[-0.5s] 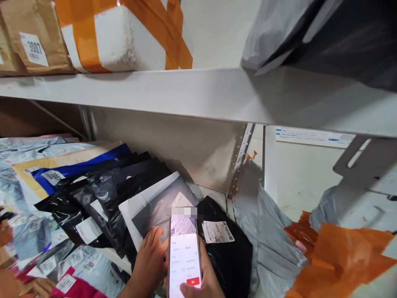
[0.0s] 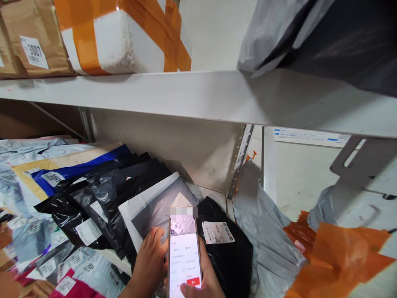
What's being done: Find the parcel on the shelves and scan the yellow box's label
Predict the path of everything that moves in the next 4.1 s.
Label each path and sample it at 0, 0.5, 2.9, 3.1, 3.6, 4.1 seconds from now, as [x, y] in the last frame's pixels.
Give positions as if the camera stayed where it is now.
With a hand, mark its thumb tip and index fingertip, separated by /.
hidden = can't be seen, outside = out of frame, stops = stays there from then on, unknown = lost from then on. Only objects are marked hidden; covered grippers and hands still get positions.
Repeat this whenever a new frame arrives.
smartphone: hidden [184, 257] [196, 269] [196, 271] [192, 267] [190, 266]
black plastic parcel with white label: [225, 244] [225, 244] [183, 221] stops
left hand: [165, 248]/[171, 241] [167, 248]/[172, 239] [158, 199]/[163, 202] stops

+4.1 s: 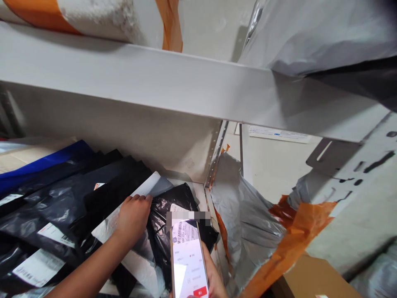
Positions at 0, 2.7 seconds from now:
black plastic parcel with white label: [176, 220] [167, 236]
left hand: [142, 204]/[147, 206] [130, 210]/[131, 213]

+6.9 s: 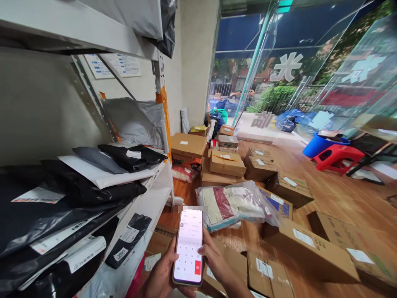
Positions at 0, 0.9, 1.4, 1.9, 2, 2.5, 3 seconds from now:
smartphone: [189, 246] [207, 288] outside hidden hidden hidden hidden
right hand: [200, 251]/[189, 226] outside/[209, 259] outside unknown

